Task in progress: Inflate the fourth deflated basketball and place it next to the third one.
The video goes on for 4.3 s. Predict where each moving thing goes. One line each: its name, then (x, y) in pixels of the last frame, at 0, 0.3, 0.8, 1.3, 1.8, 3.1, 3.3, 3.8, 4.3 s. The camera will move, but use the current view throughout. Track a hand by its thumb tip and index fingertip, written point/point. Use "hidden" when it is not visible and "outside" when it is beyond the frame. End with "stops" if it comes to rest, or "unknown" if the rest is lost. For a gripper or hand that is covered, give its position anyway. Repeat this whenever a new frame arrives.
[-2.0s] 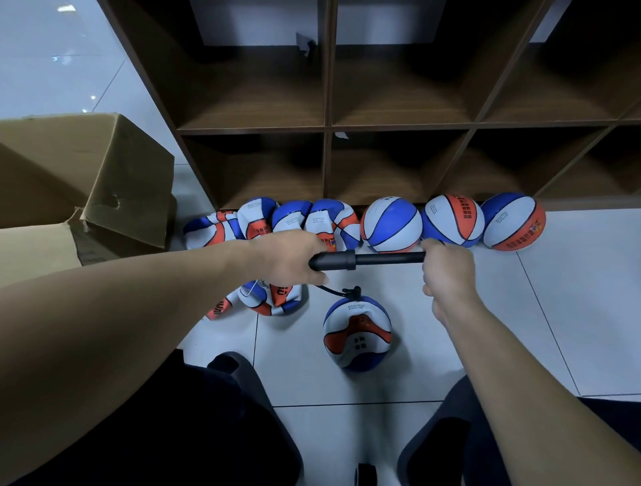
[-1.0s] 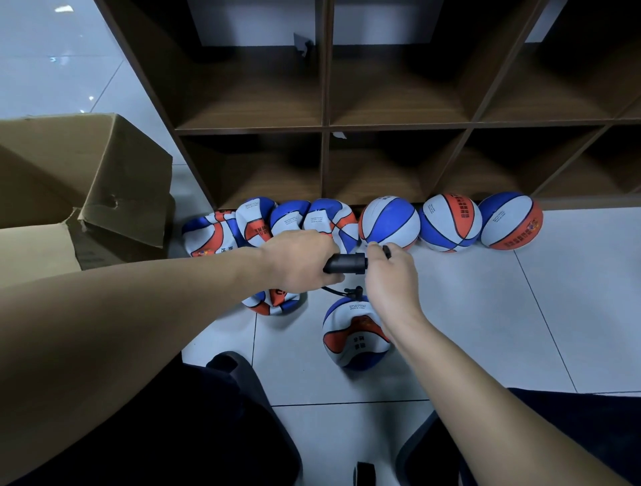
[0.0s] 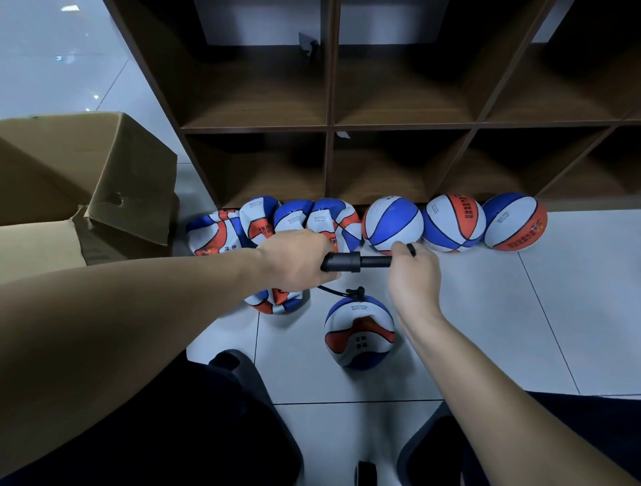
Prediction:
left hand: (337, 268)/(320, 271) (344, 270)/(323, 272) (329, 269)/(314, 267) (328, 268)/(313, 270) (342, 274)/(322, 274) (339, 273)/(323, 275) (341, 273)/(325, 274) (321, 266)/(308, 265) (340, 266)/(324, 271)
right hand: (399, 248)/(398, 261) (381, 246)/(382, 263) (417, 246)/(420, 254) (406, 249)/(400, 260) (375, 243)/(372, 263) (377, 241)/(371, 263) (378, 243)/(377, 264) (423, 249)/(429, 256) (389, 240)/(388, 262)

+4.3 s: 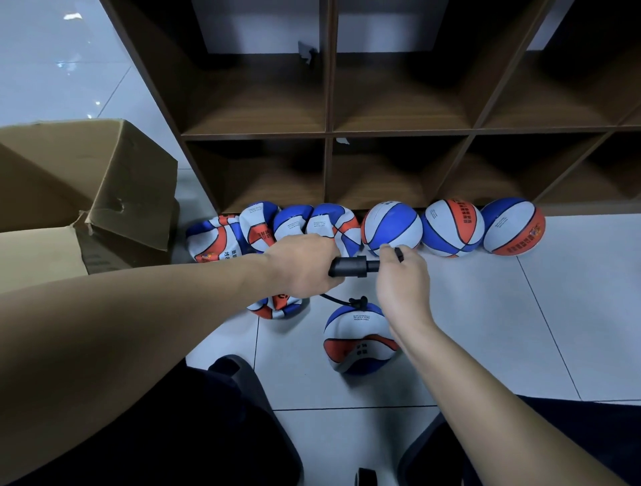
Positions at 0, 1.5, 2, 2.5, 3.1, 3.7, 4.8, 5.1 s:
left hand: (339, 271)/(324, 276) (340, 275)/(323, 278) (333, 271)/(318, 268) (340, 271)/(319, 272) (345, 276)/(326, 275) (330, 275)/(313, 275) (327, 269)/(311, 268) (333, 267)/(318, 272)
right hand: (387, 245)/(386, 267) (378, 247)/(374, 270) (411, 246)/(420, 260) (403, 249)/(407, 265) (377, 248)/(374, 268) (415, 255)/(416, 265) (425, 248)/(434, 259) (415, 248)/(416, 261)

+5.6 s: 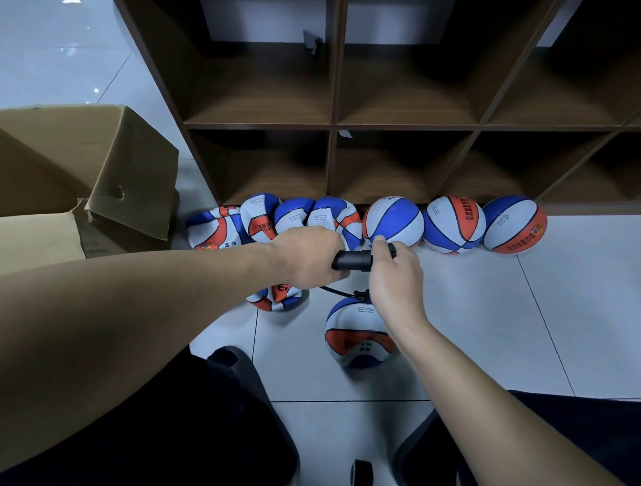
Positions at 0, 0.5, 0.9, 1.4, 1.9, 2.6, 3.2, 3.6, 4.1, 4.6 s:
left hand: (346, 268)/(328, 270) (327, 262)/(315, 260) (337, 261)/(318, 265) (349, 263)/(331, 268) (331, 261)/(317, 260) (344, 262)/(327, 267) (340, 267)/(325, 265) (332, 264)/(320, 264) (339, 267)/(325, 269) (342, 270)/(328, 268)
right hand: (384, 234)/(376, 259) (433, 244)/(431, 256) (430, 243)/(435, 255) (393, 233)/(383, 259) (429, 243)/(431, 257) (402, 240)/(400, 259) (410, 240)/(414, 259) (432, 242)/(436, 253) (396, 242)/(393, 261) (397, 242)/(400, 262)

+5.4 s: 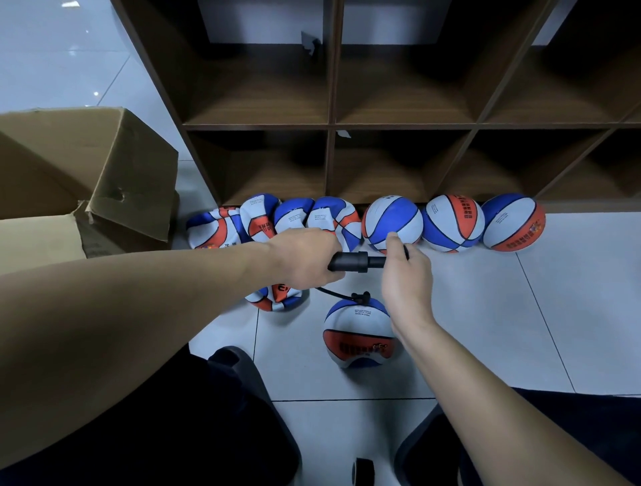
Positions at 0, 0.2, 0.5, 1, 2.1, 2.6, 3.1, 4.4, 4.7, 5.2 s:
left hand: (340, 268)/(324, 271) (343, 272)/(325, 273) (339, 269)/(325, 267) (336, 262)/(323, 263) (329, 262)/(315, 261) (344, 265)/(328, 267) (342, 268)/(327, 267) (342, 265)/(328, 264) (332, 263)/(319, 260) (342, 262)/(327, 265)
right hand: (395, 236)/(389, 264) (381, 239)/(371, 263) (391, 238)/(385, 263) (411, 240)/(406, 254) (428, 244)/(432, 253) (393, 241)/(385, 258) (388, 243)/(380, 259) (387, 237)/(381, 257) (435, 245)/(442, 251) (406, 238)/(400, 256)

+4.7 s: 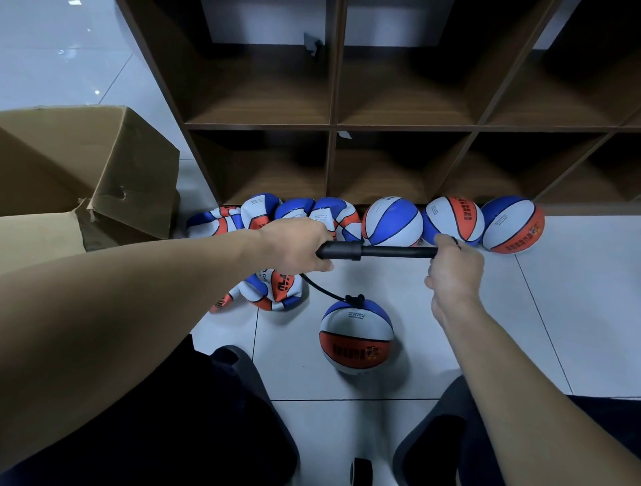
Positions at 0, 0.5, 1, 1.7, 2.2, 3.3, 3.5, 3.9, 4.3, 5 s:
left hand: (332, 262)/(320, 260) (342, 262)/(327, 265) (341, 263)/(325, 263) (344, 265)/(327, 267) (338, 267)/(322, 264) (346, 267)/(330, 265) (331, 265)/(316, 263) (337, 260)/(321, 263) (345, 265)/(329, 267) (328, 256)/(314, 257)
right hand: (435, 246)/(442, 252) (406, 238)/(401, 256) (403, 238)/(404, 258) (400, 241)/(392, 258) (409, 244)/(407, 258) (389, 242)/(384, 256) (428, 248)/(439, 257) (412, 243)/(410, 257) (385, 243)/(374, 254) (426, 242)/(429, 248)

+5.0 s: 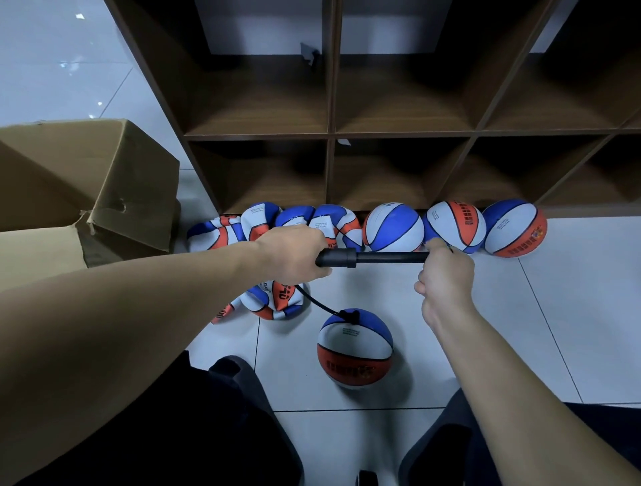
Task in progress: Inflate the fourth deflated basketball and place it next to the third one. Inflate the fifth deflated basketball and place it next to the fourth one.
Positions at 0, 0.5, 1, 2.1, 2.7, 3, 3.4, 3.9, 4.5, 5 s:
black hand pump: (349, 258) (345, 268) (355, 261) (344, 260) (317, 263) (328, 302) (340, 294) (346, 292) (355, 237) (446, 174)
blue, white and orange basketball: (355, 348) (355, 348) (355, 348) (355, 348) (352, 355) (348, 353) (349, 344) (348, 345) (367, 325) (526, 248)
left hand: (328, 265)/(313, 266) (339, 271)/(323, 273) (340, 273)/(324, 272) (344, 268)/(328, 271) (312, 277)/(300, 273) (332, 316)/(313, 317) (359, 305)/(332, 310) (344, 312)/(336, 310) (352, 259)/(345, 256) (448, 203)/(428, 202)
right hand: (427, 249)/(430, 256) (380, 250)/(369, 264) (414, 250)/(421, 257) (377, 226)/(371, 258) (371, 357)/(367, 335) (361, 344)/(358, 315) (346, 353)/(356, 316) (357, 358)/(356, 311) (354, 348)/(376, 289) (520, 276)/(530, 203)

